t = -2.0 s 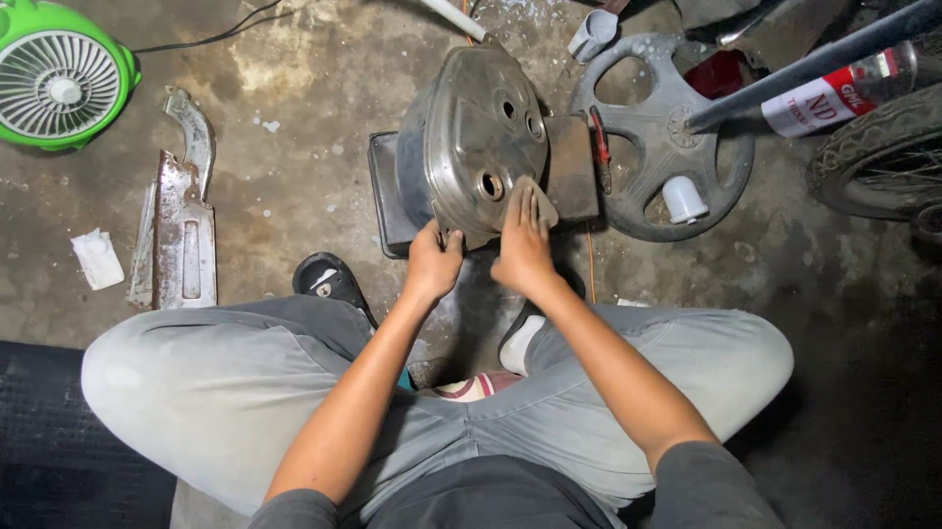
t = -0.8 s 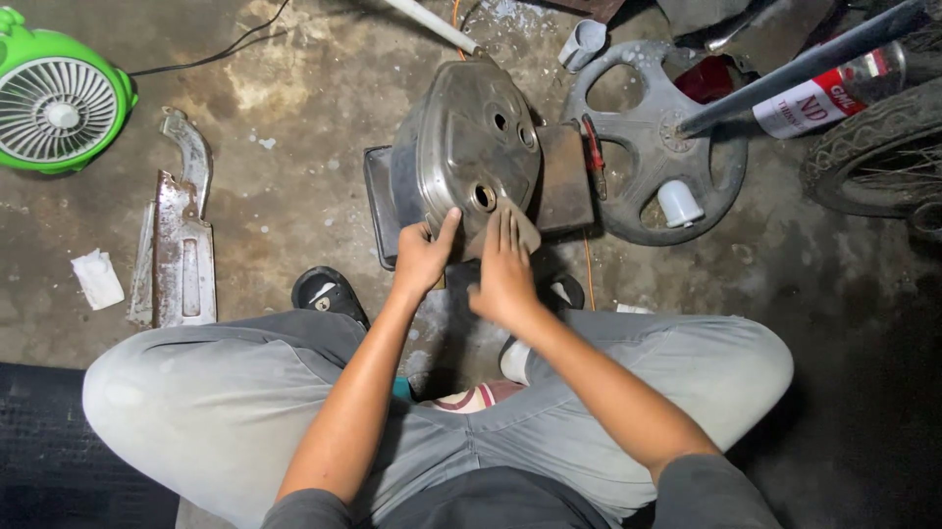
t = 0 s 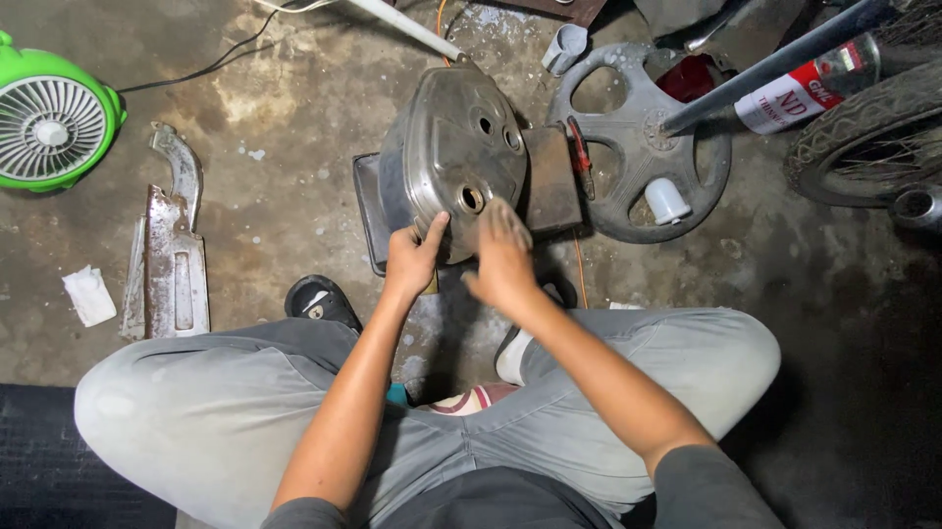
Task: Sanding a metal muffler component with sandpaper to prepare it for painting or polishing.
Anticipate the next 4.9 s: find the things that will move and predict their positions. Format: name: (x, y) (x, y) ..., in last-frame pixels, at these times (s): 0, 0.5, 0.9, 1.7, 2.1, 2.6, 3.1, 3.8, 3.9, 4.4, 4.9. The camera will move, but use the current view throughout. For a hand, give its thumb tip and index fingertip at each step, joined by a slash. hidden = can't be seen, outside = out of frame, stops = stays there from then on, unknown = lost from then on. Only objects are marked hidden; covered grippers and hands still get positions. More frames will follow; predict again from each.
brown sandpaper piece: (506, 226) (513, 217) (493, 238) (516, 215) (495, 237) (501, 238) (525, 216) (516, 227) (507, 233) (488, 227) (470, 226)
right hand: (467, 278)/(486, 208) (486, 255)/(496, 197) (462, 292)/(483, 210) (450, 277)/(505, 193) (434, 311)/(484, 214) (435, 308)/(486, 213) (507, 231)/(519, 228) (515, 237)/(506, 220) (502, 258)/(486, 231) (473, 268)/(464, 220) (442, 262)/(444, 212)

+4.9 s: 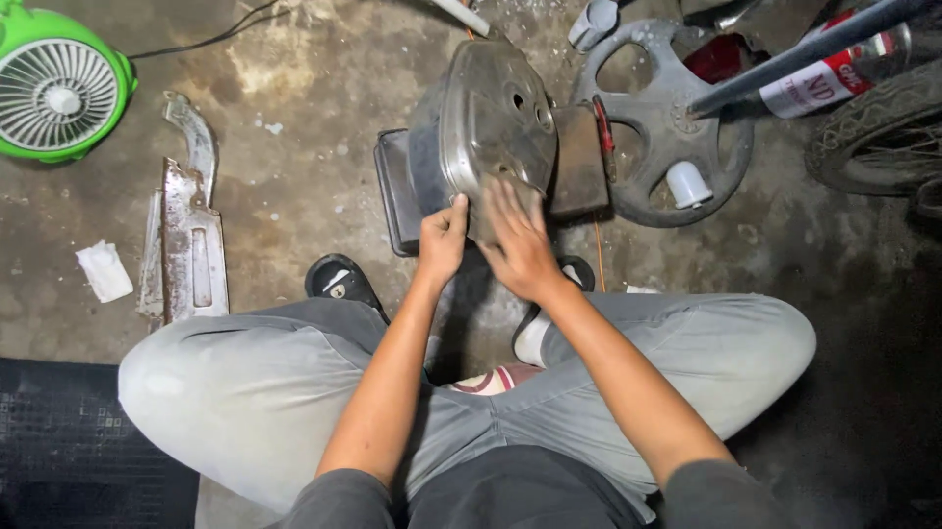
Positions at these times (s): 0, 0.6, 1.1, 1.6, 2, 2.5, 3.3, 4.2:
brown sandpaper piece: (508, 207) (520, 231) (526, 212) (518, 193) (514, 200) (505, 204) (484, 190) (522, 220)
right hand: (477, 243)/(483, 192) (498, 263)/(504, 219) (499, 239)/(508, 196) (482, 215)/(489, 174) (483, 216)/(485, 182) (489, 214)/(482, 188) (479, 203)/(467, 172) (515, 219)/(507, 198)

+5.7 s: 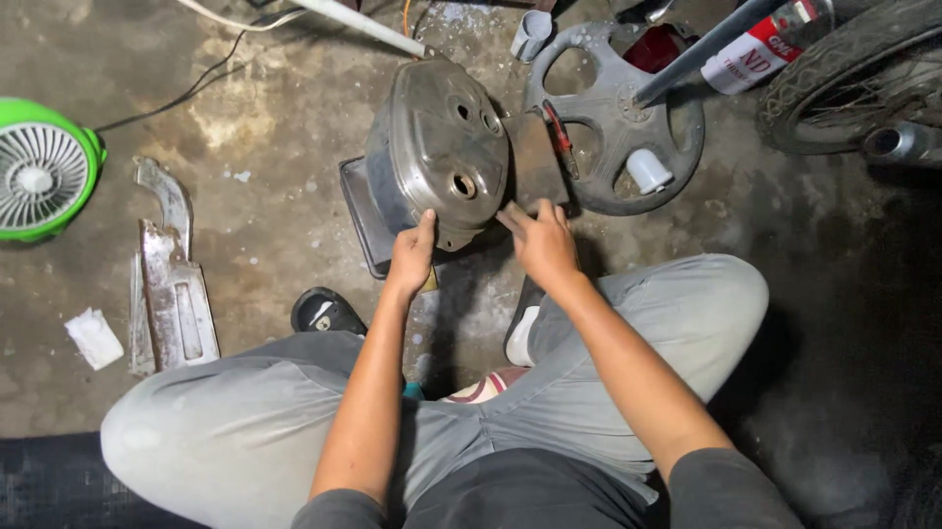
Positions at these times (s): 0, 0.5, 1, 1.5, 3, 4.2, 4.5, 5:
brown sandpaper piece: (514, 219) (491, 221) (480, 218) (492, 216) (492, 213) (479, 205) (475, 205) (486, 208)
right hand: (517, 235)/(512, 217) (499, 244)/(481, 203) (474, 240)/(472, 230) (485, 224)/(485, 208) (489, 220)/(477, 211) (470, 210)/(461, 207) (466, 209)/(458, 207) (477, 213)/(473, 211)

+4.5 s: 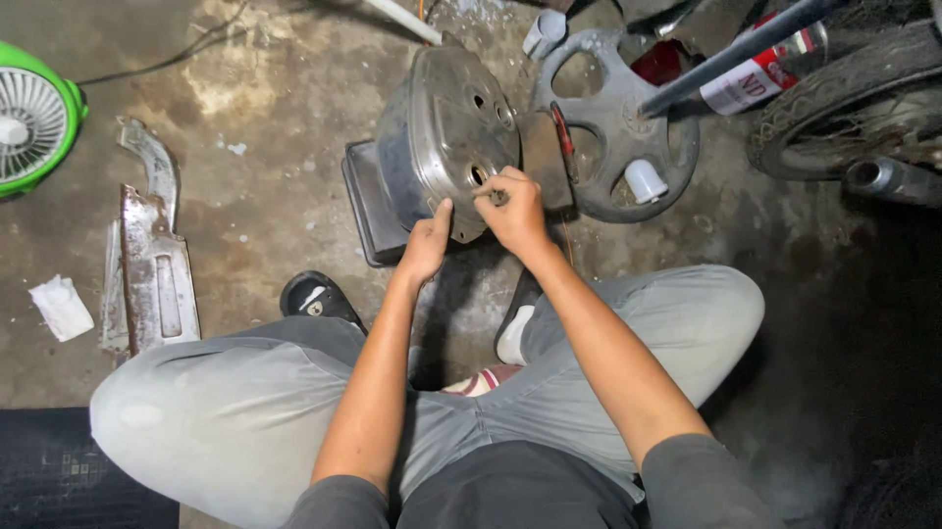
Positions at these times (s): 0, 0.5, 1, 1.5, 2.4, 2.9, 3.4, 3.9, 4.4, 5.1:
brown sandpaper piece: (493, 195) (503, 199) (496, 201) (553, 201) (509, 205) (512, 188) (511, 189) (512, 190) (518, 187) (520, 196)
left hand: (445, 205)/(451, 248) (443, 210)/(454, 243) (446, 203)/(454, 242) (440, 203)/(446, 237) (433, 199)/(435, 223) (441, 192)/(446, 223) (437, 201)/(443, 234) (440, 199)/(449, 235) (442, 199)/(451, 236) (442, 208)/(450, 246)
right hand: (483, 199)/(476, 196) (493, 204)/(489, 201) (485, 201)/(480, 199) (540, 200)/(540, 184) (504, 220)/(494, 201) (513, 198)/(500, 183) (517, 201)/(501, 191) (517, 197)/(499, 190) (523, 193)/(505, 187) (526, 201)/(505, 196)

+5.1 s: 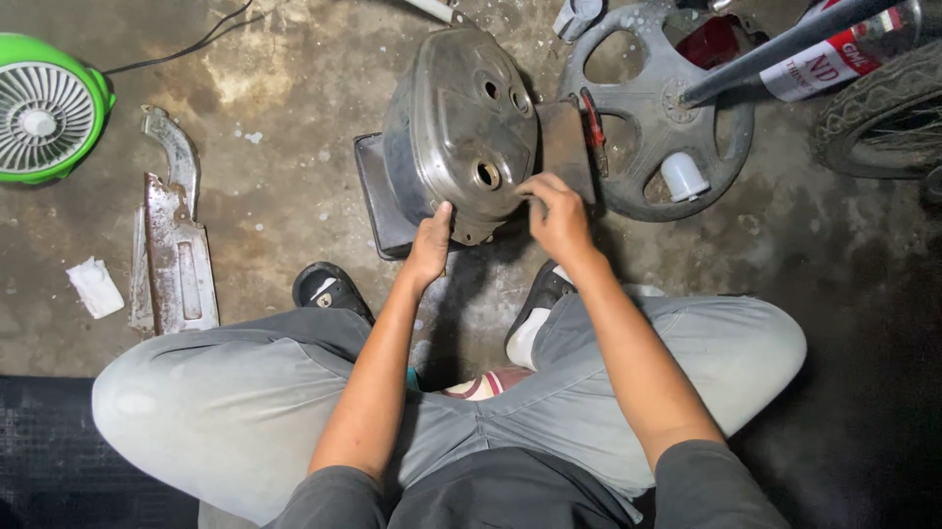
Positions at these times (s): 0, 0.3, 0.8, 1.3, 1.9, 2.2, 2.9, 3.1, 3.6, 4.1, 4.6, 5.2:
brown sandpaper piece: (530, 195) (524, 196) (521, 193) (525, 190) (518, 198) (524, 192) (522, 191) (550, 182) (542, 191) (523, 204) (522, 179) (517, 179)
left hand: (450, 204)/(460, 242) (448, 203)/(454, 246) (448, 203)/(456, 246) (449, 203)/(457, 245) (448, 205)/(459, 241) (446, 201)/(460, 236) (448, 200)/(458, 233) (450, 199)/(460, 233) (457, 189)/(464, 224) (455, 191)/(464, 225) (451, 197)/(461, 232) (447, 194)/(454, 223)
right hand: (536, 201)/(513, 195) (535, 202)/(513, 197) (522, 197)/(507, 194) (534, 195)/(513, 191) (522, 203)/(501, 196) (529, 197)/(510, 192) (523, 197)/(511, 194) (547, 188)/(538, 178) (525, 194)/(526, 180) (518, 237)/(514, 176) (523, 226)/(501, 164) (518, 221)/(500, 170)

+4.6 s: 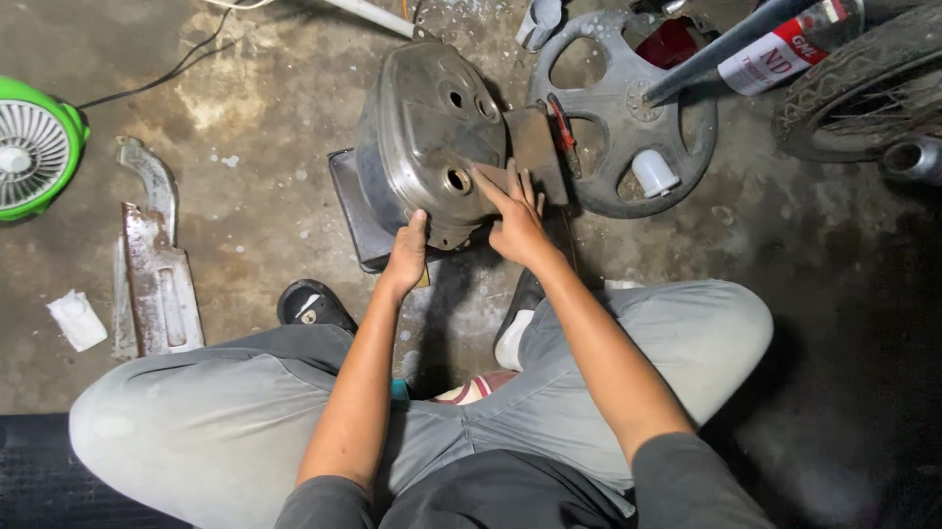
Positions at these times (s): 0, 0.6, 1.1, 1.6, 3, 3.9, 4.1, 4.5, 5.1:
metal muffler shell with three holes: (433, 143) (428, 140) (437, 143) (432, 143) (464, 157) (445, 146) (453, 149) stops
brown sandpaper piece: (496, 181) (493, 182) (499, 179) (492, 174) (512, 205) (490, 206) (481, 181) (482, 182) (490, 207)
left hand: (426, 204)/(441, 238) (423, 201)/(434, 230) (433, 201)/(459, 226) (426, 198)/(456, 219) (421, 212)/(401, 208) (430, 171)/(378, 128) (440, 173)/(383, 128) (444, 174)/(384, 130) (438, 169)/(389, 132)
right hand: (501, 227)/(474, 168) (497, 223)/(475, 174) (494, 218)/(476, 162) (490, 215)/(474, 154) (510, 240)/(492, 190) (500, 257)/(469, 198) (497, 230)/(463, 172) (495, 232)/(461, 173) (499, 257)/(467, 204)

